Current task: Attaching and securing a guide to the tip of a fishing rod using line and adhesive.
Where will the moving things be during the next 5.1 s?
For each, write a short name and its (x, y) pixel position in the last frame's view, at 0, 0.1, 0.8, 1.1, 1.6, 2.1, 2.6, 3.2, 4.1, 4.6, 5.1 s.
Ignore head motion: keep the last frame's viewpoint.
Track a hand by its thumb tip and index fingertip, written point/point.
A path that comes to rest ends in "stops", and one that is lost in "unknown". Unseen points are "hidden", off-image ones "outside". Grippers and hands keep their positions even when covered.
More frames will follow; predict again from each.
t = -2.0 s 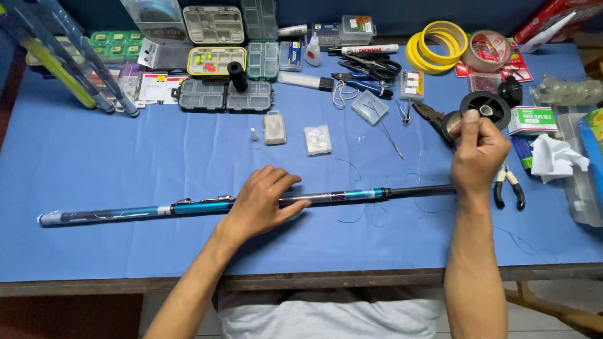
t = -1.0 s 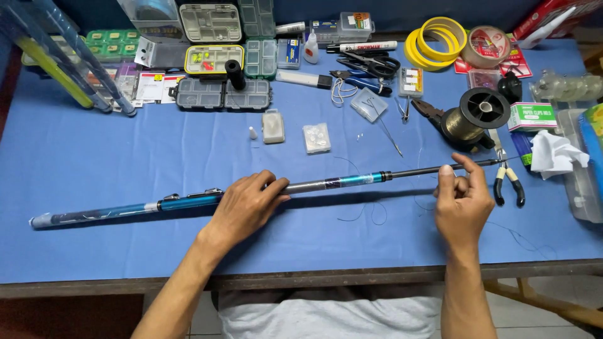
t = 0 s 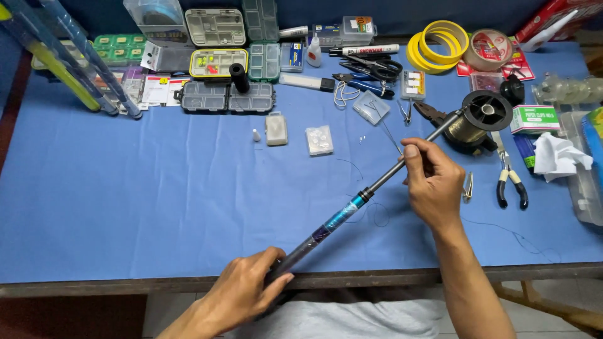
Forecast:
blue and black telescopic fishing rod: (316, 238) (319, 237) (332, 213) (333, 219) (334, 227) (328, 236) (325, 235) (322, 240) (315, 252) (312, 259) (306, 263)
left hand: (289, 276)/(282, 265) (297, 281)/(287, 266) (315, 265)/(306, 248) (314, 276)/(312, 246) (311, 292)/(298, 283) (312, 303)/(289, 284) (327, 234)/(311, 232) (350, 147)/(349, 148) (357, 157)/(360, 162) (352, 161)/(360, 170) (347, 174)/(352, 173)
right hand: (410, 148)/(403, 142) (402, 139)/(392, 138) (368, 144)/(367, 132) (365, 147)/(361, 150) (361, 153)/(356, 151) (366, 140)/(351, 163) (360, 147)/(346, 165) (357, 154)/(341, 169) (351, 169)/(335, 181) (343, 174)/(327, 191) (329, 187)/(320, 200)

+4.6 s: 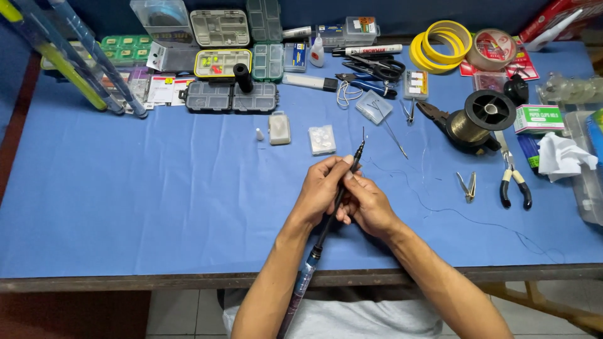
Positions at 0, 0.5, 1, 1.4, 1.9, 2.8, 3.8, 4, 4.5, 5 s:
blue and black telescopic fishing rod: (315, 256) (309, 260) (308, 262) (306, 263) (303, 267) (304, 271) (304, 268) (305, 267) (304, 270) (303, 272)
thin strand of fishing line: (423, 164) (423, 164) (423, 164) (423, 164) (423, 164) (421, 165) (398, 212) (387, 236) (358, 198) (375, 171)
left hand: (355, 160)/(363, 169) (350, 172)/(355, 172) (355, 175)/(354, 170) (350, 175)/(349, 170) (342, 179)/(342, 160) (342, 179)/(343, 160) (343, 177)/(344, 159) (344, 177)/(345, 158) (345, 178)/(345, 158) (342, 179)/(332, 149)
right hand: (346, 173)/(330, 190) (332, 186)/(323, 198) (377, 156)/(380, 163) (369, 161)/(355, 162) (398, 180)/(395, 188) (421, 139)/(420, 123) (353, 273)/(357, 268) (336, 298)/(341, 297) (370, 204)/(361, 198) (386, 171)/(382, 174)

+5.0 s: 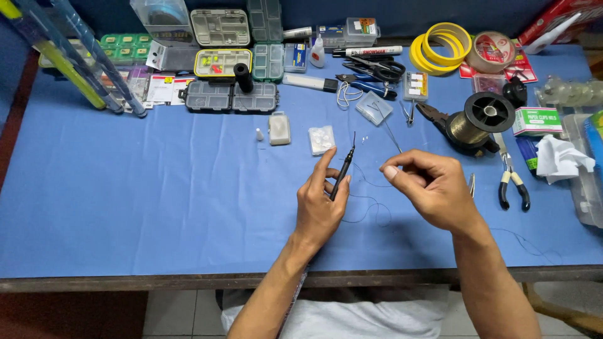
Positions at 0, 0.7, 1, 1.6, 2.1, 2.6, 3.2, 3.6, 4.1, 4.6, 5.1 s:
thin strand of fishing line: (380, 170) (383, 181) (386, 188) (362, 176) (356, 180) (370, 168) (356, 159) (360, 179) (361, 174) stops
left hand: (344, 179)/(334, 149) (340, 173)/(331, 154) (338, 166)/(334, 156) (342, 169)/(340, 160) (341, 174)/(340, 166) (348, 180)/(346, 177) (348, 185)/(342, 166) (352, 188)/(347, 166) (354, 188)/(353, 169) stops
right hand: (389, 172)/(384, 174) (391, 182)/(385, 182) (395, 190)/(388, 190) (369, 175)/(355, 175) (359, 180)/(355, 181) (376, 164)/(371, 165) (360, 159)/(356, 159) (364, 179)/(358, 183) (364, 175)/(358, 179) stops

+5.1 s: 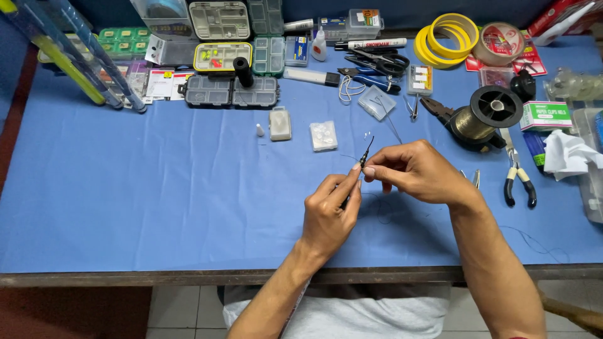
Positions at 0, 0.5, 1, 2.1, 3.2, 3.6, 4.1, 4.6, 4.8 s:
blue and black telescopic fishing rod: (308, 281) (307, 282) (308, 282) (305, 275) (308, 264) (306, 266) (308, 268) (307, 269) (307, 274)
thin strand of fishing line: (363, 169) (371, 160) (355, 156) (358, 170) (362, 170) stops
left hand: (356, 182)/(360, 166) (354, 183)/(359, 165) (356, 183)/(361, 166) (349, 181)/(352, 162) (350, 179)/(355, 165) (352, 182)/(352, 183) (360, 192)/(352, 182) (355, 192)/(351, 184) (356, 191)/(348, 172)
right hand: (368, 172)/(361, 174) (377, 160)/(373, 160) (361, 149)/(366, 151) (370, 177)/(359, 172) (371, 174)/(364, 171) stops

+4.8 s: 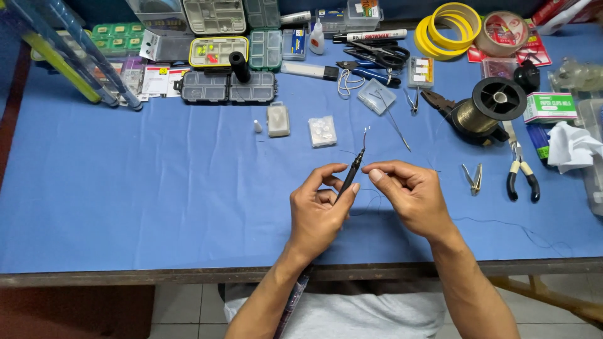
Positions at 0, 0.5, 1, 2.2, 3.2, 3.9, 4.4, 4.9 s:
thin strand of fishing line: (362, 169) (362, 169) (363, 171) (363, 159) (364, 149) (377, 173) (383, 177) (384, 181)
right hand: (371, 174)/(364, 170) (370, 173)/(363, 169) (372, 174)/(364, 172) (367, 158)/(362, 159) (373, 162)/(360, 140) (402, 177)/(395, 187) (417, 191)/(412, 191) (418, 196)/(413, 198)

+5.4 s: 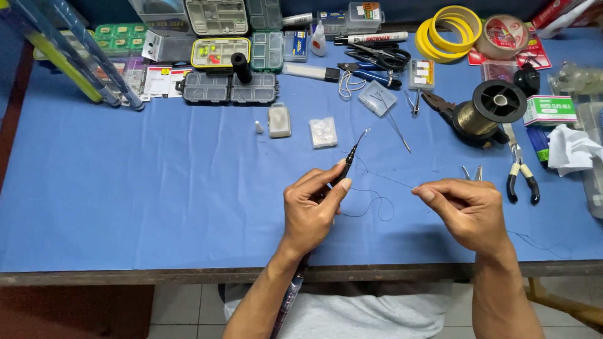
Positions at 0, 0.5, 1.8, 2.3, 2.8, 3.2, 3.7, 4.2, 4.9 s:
left hand: (347, 182)/(345, 162) (343, 183)/(341, 162) (333, 185)/(342, 168) (346, 189)/(338, 189) (342, 186)/(349, 193) (351, 193)/(339, 183) (347, 189)/(338, 187) (346, 192)/(339, 189) (341, 189)/(344, 192)

